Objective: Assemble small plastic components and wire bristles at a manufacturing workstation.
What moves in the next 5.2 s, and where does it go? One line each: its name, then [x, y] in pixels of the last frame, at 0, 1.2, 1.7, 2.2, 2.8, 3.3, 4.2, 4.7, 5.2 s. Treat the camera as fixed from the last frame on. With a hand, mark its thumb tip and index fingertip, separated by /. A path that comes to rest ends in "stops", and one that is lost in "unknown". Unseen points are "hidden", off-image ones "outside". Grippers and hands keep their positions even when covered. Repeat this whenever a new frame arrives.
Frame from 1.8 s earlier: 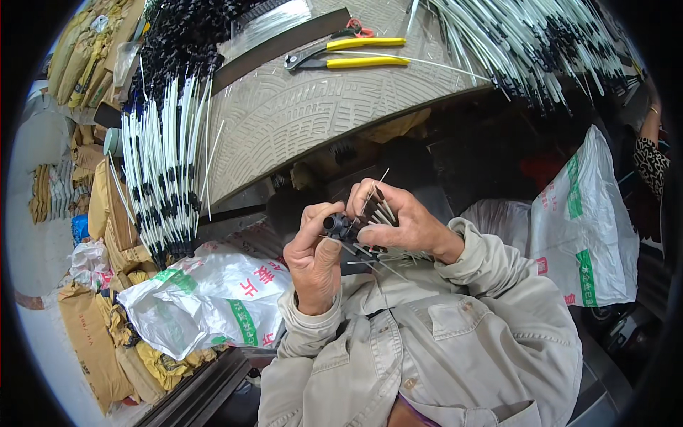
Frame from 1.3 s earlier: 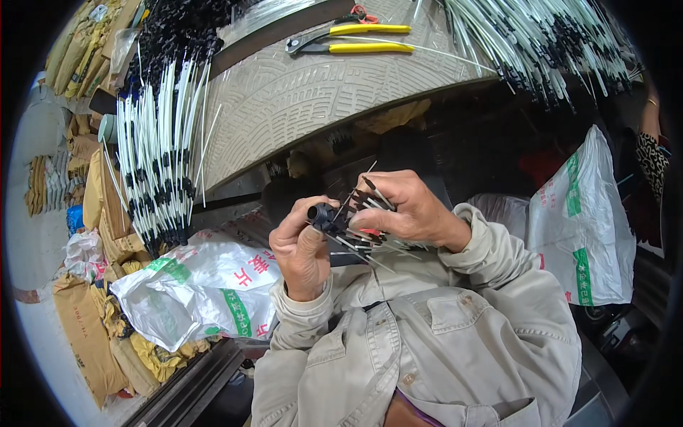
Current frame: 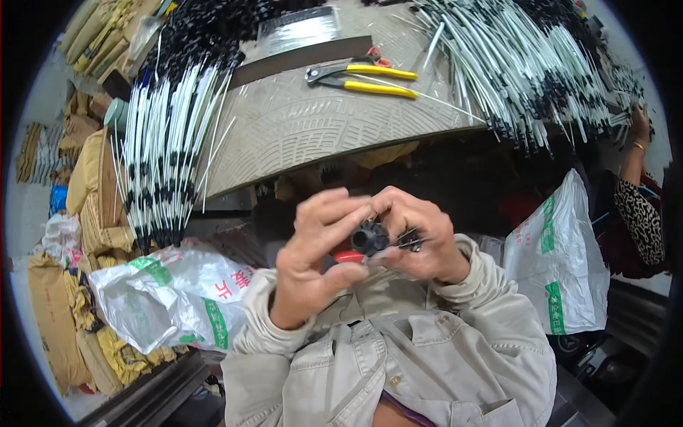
white umbrella rib bundle with black hub: [379, 237] [345, 227] [343, 226] [341, 226] [336, 227] [340, 229] [342, 240] [317, 256] [301, 275]
left hand: [367, 263]/[363, 210] [333, 232]/[324, 205] [319, 230]/[308, 202] [330, 231]/[317, 200] [314, 225]/[305, 195] [331, 237]/[318, 203] [345, 247]/[329, 221] [263, 262]/[261, 245] [282, 285]/[274, 266]
right hand: [369, 272]/[394, 247] [347, 246]/[360, 228] [348, 239]/[357, 224] [344, 242]/[343, 228] [351, 226]/[339, 206] [354, 242]/[351, 221] [353, 255]/[355, 245] [328, 213]/[322, 206] [315, 266]/[322, 252]

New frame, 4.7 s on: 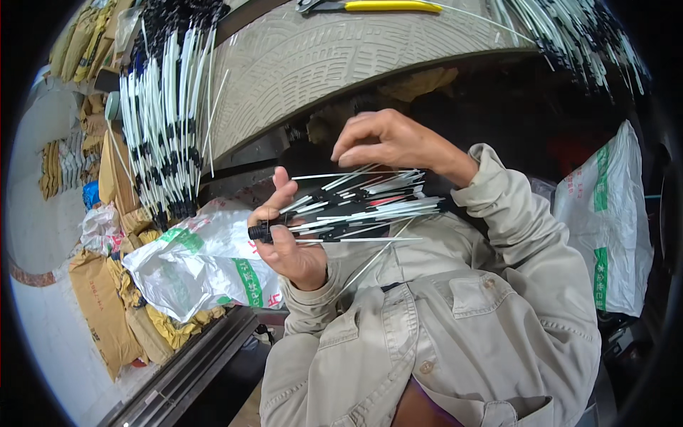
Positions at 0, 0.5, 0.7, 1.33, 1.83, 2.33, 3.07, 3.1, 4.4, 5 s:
white umbrella rib bundle with black hub: [336, 213] [317, 237] [291, 255] [265, 285] [275, 281] [320, 264] [303, 256] [302, 256] [268, 241] [281, 246]
yellow-handled end-cutting pliers: [363, 4] [363, 4] [363, 4] [363, 4] [363, 4] [363, 4] [363, 4] [363, 4] [341, 205] [340, 210]
left hand: [273, 227]/[271, 207] [293, 253]/[285, 230] [272, 275]/[262, 249] [255, 299]/[246, 277] [279, 297]/[259, 283] [331, 265]/[297, 262] [334, 248]/[303, 242] [331, 246]/[299, 240] [290, 228]/[259, 226] [300, 241]/[266, 235]
right hand: [347, 161]/[340, 153] [335, 225]/[343, 208] [317, 240]/[325, 216] [287, 271]/[288, 255] [314, 271]/[303, 251] [340, 252]/[337, 240] [313, 245]/[317, 236] [310, 243]/[317, 234] [370, 190]/[327, 177] [384, 200]/[322, 167]

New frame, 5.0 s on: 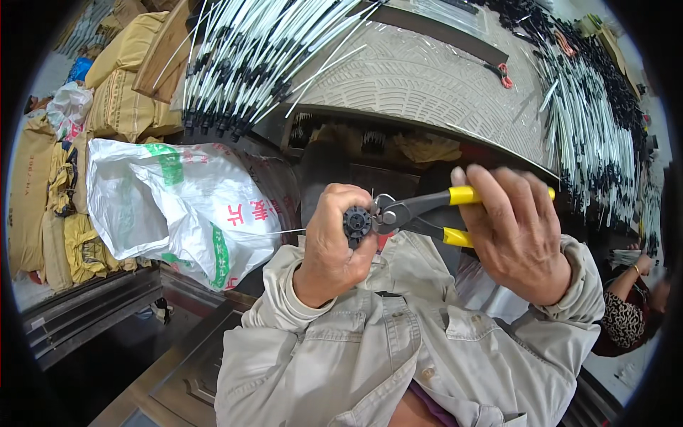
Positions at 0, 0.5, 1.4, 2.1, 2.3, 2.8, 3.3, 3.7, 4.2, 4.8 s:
white umbrella rib bundle with black hub: [356, 222] [353, 218] [353, 217] [346, 238] [356, 254] [360, 249] [365, 239] [372, 236] [353, 215] [399, 263]
yellow-handled end-cutting pliers: [443, 213] [436, 199] [421, 205] [420, 242] [433, 277] [434, 268] [434, 233] [435, 262] [410, 257] [448, 220]
left hand: [368, 226]/[362, 203] [370, 221]/[363, 200] [367, 225]/[361, 200] [382, 282]/[383, 211] [370, 294]/[397, 229] [378, 297]/[402, 237] [404, 272]/[399, 220] [387, 290]/[407, 226] [355, 285]/[397, 189] [277, 211]/[283, 182]
right hand: [481, 220]/[468, 179] [441, 171]/[435, 158] [434, 204]/[436, 182] [443, 268]/[448, 212] [466, 287]/[432, 259] [463, 265]/[427, 277] [465, 235]/[452, 208] [466, 290]/[457, 299] [431, 284]/[434, 304] [417, 252]/[411, 247]

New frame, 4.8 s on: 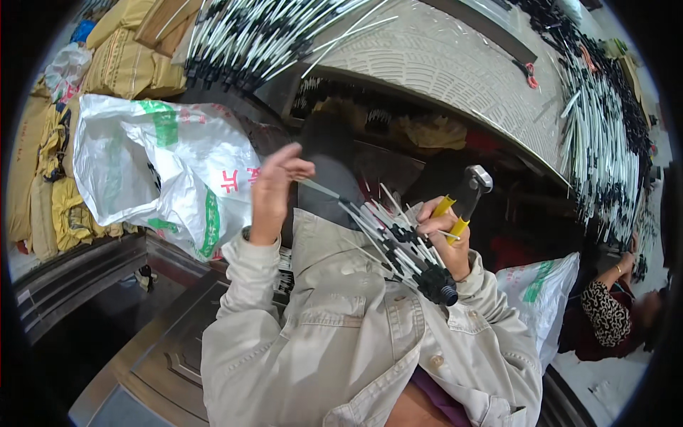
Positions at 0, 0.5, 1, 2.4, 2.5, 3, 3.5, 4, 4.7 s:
white umbrella rib bundle with black hub: [403, 248] [389, 263] [359, 247] [221, 262] [240, 242] [302, 199] [339, 187] [358, 192] [338, 210]
yellow-handled end-cutting pliers: [459, 208] [444, 213] [408, 171] [515, 90] [515, 90] [515, 90] [515, 90] [515, 90] [547, 69]
left hand: [278, 179]/[286, 150] [290, 146]/[295, 143] [392, 291]/[354, 193] [132, 305]/[113, 243] [161, 268]/[164, 195] [332, 224]/[325, 159] [375, 202]/[359, 175] [395, 213]/[376, 190] [376, 234]/[361, 207]
right hand: [423, 237]/[418, 232] [409, 246]/[403, 241] [375, 210]/[373, 201] [441, 181]/[411, 164] [421, 187]/[393, 159] [343, 222]/[332, 169] [524, 114]/[535, 97] [524, 110]/[531, 97] [562, 84]/[549, 71]

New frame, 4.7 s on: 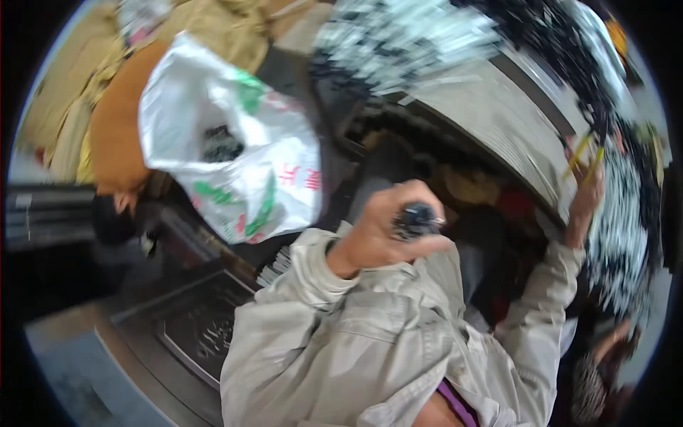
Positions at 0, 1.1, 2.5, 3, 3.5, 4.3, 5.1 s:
white umbrella rib bundle with black hub: [416, 221] [420, 226] [420, 221] [422, 227] [406, 212] [408, 211] [399, 205]
yellow-handled end-cutting pliers: [588, 152] [513, 228] [498, 219] [491, 195] [506, 226] [513, 223] [496, 209]
left hand: [439, 250]/[437, 223] [447, 229]/[442, 212] [444, 232]/[442, 206] [443, 237]/[446, 218] [430, 226]/[428, 209] [434, 230]/[431, 197] [427, 224]/[427, 205]
right hand: [597, 167]/[589, 153] [441, 242]/[459, 231] [452, 240]/[463, 224] [456, 227]/[464, 213] [491, 221]/[496, 191] [521, 197]/[486, 180] [473, 180]/[476, 168]

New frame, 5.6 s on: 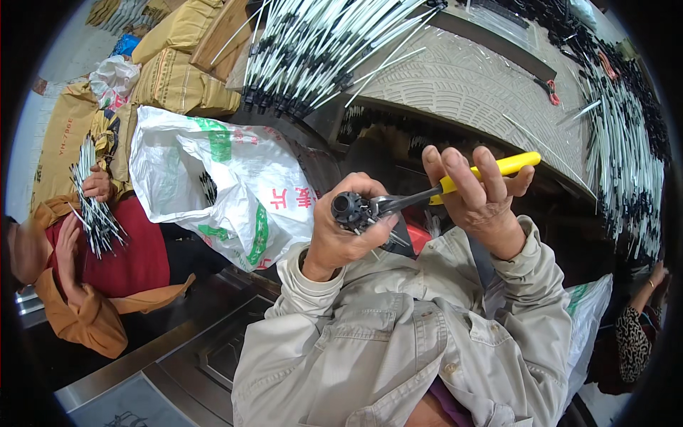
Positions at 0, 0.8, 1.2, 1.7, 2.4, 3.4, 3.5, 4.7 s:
white umbrella rib bundle with black hub: [353, 212] [373, 238] [391, 228] [401, 235] [356, 237] [373, 236] [371, 236] [367, 230]
yellow-handled end-cutting pliers: [446, 188] [453, 246] [461, 236] [471, 247] [428, 229] [425, 281] [424, 281] [417, 250]
left hand: [391, 218]/[383, 198] [408, 270]/[405, 196] [422, 267]/[419, 213] [426, 275]/[427, 228] [400, 268]/[387, 215] [388, 293]/[397, 232] [386, 293]/[396, 234] [393, 273]/[386, 218]
right hand: [425, 159]/[417, 148] [470, 270]/[468, 264] [474, 259]/[462, 220] [478, 270]/[475, 218] [467, 239]/[457, 216] [454, 289]/[453, 310] [448, 292]/[449, 312] [433, 260]/[425, 242]

